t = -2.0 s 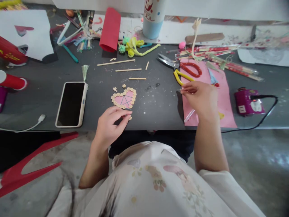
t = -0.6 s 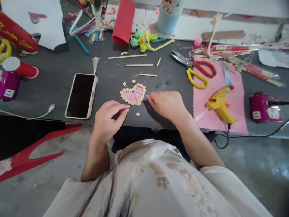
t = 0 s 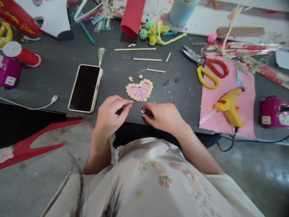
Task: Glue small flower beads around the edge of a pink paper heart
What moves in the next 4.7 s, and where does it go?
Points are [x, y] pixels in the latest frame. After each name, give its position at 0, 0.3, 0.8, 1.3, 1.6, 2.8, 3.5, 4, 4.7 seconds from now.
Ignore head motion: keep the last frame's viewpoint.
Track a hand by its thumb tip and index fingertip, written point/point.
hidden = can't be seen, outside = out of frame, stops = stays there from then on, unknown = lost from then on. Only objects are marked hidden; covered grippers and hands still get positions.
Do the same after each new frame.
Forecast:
small cream flower bead: [143, 111] [144, 110] [152, 103] [153, 103] [154, 103] [143, 100] stops
left hand: [130, 105]/[133, 103] [131, 104]/[134, 103] [144, 102]/[142, 98] [146, 101]/[143, 100] [148, 102]/[144, 99] [137, 102]/[139, 97] stops
right hand: [145, 114]/[146, 110] [146, 111]/[147, 109] [153, 104]/[155, 102] [154, 105]/[156, 102] [154, 105]/[156, 102] [146, 100]/[147, 103] [145, 102]/[146, 102] stops

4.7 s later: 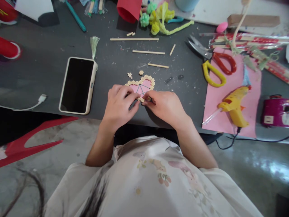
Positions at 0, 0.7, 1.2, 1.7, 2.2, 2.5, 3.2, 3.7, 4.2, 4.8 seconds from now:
small cream flower bead: [143, 100] [143, 100] [144, 100] [142, 100] [142, 100] [143, 100] [149, 99] stops
left hand: [137, 101]/[139, 97] [138, 104]/[143, 101] [139, 104]/[143, 102] [131, 104]/[139, 103] [133, 104]/[140, 104] [134, 109]/[143, 101] [133, 111]/[145, 100] stops
right hand: [146, 101]/[146, 100] [146, 101]/[145, 100] [148, 102]/[147, 100] [147, 101]/[146, 102] [147, 100]/[146, 102] [147, 101]/[145, 101] [156, 100]/[154, 96] [151, 100]/[151, 99] stops

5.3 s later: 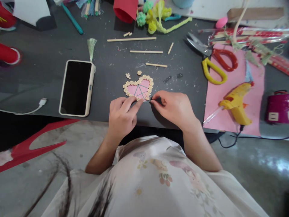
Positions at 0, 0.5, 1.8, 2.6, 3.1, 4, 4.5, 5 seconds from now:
small cream flower bead: [139, 72] [139, 72] [139, 72] [139, 72] [139, 73] [145, 102] stops
right hand: [154, 101]/[154, 100] [153, 102]/[154, 102] [149, 104]/[148, 101] [145, 101]/[147, 99] [141, 73]/[142, 70] [149, 103]/[151, 103] [146, 106]/[150, 102] [146, 105]/[149, 103]

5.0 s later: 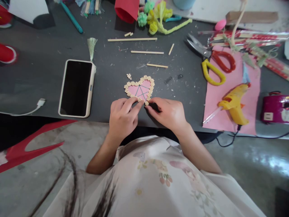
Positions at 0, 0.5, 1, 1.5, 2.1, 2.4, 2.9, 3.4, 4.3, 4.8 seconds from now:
left hand: [133, 112]/[145, 101] [132, 112]/[145, 101] [133, 112]/[146, 100] [133, 112]/[143, 102] [133, 112]/[143, 105] [132, 111]/[143, 105] [133, 111]/[142, 103] [132, 111]/[140, 104] [125, 102]/[136, 94] [131, 113]/[141, 114]
right hand: [147, 105]/[149, 103] [148, 104]/[150, 104] [148, 103]/[150, 104] [148, 103]/[150, 105] [150, 103]/[151, 106] [150, 104]/[151, 106] [150, 104]/[152, 105] [149, 104]/[151, 105] [164, 93]/[162, 95] [144, 83]/[149, 84]

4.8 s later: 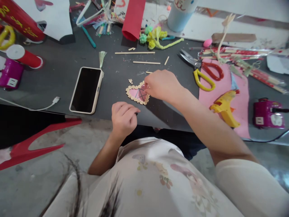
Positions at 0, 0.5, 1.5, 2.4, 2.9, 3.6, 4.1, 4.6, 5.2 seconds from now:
pink paper heart with flower border: [138, 93] [138, 94] [144, 93] [143, 94] [141, 92] stops
small cream flower bead: hidden hidden hidden hidden hidden hidden hidden [175, 87] [180, 92]
left hand: [131, 111]/[140, 113] [129, 111]/[138, 113] [149, 94]/[150, 93] [155, 77]/[151, 84] [155, 67]/[149, 75] [134, 88]/[138, 88] [180, 99]/[175, 95] [181, 89]/[172, 89] [184, 93]/[177, 92]
right hand: [143, 87]/[147, 88] [142, 86]/[146, 87] [147, 81]/[149, 87] [148, 93]/[142, 90] [158, 91]/[154, 92] [171, 93]/[166, 93] [178, 98]/[173, 92] [195, 92]/[191, 87] [176, 99]/[168, 88]

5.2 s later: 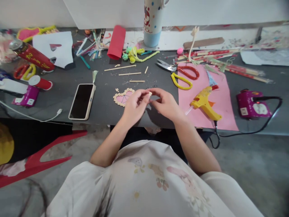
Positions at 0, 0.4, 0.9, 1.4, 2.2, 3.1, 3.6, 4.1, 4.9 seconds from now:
small cream flower bead: [150, 93] [151, 98] [152, 104] [150, 105] hidden hidden hidden [141, 110] [136, 116]
left hand: [151, 94]/[150, 94] [151, 101]/[152, 99] [153, 106]/[151, 105] [151, 109]/[149, 108] [148, 115]/[154, 113] [144, 113]/[143, 108] [143, 113]/[145, 111] [141, 112]/[141, 109] [136, 118]/[136, 116]
right hand: [152, 100]/[145, 92] [151, 102]/[148, 101] [160, 96]/[160, 97] [152, 105]/[152, 105] [159, 97]/[161, 98] [143, 109]/[146, 112] [140, 107]/[137, 103] [140, 109]/[142, 115] [155, 102]/[155, 104]

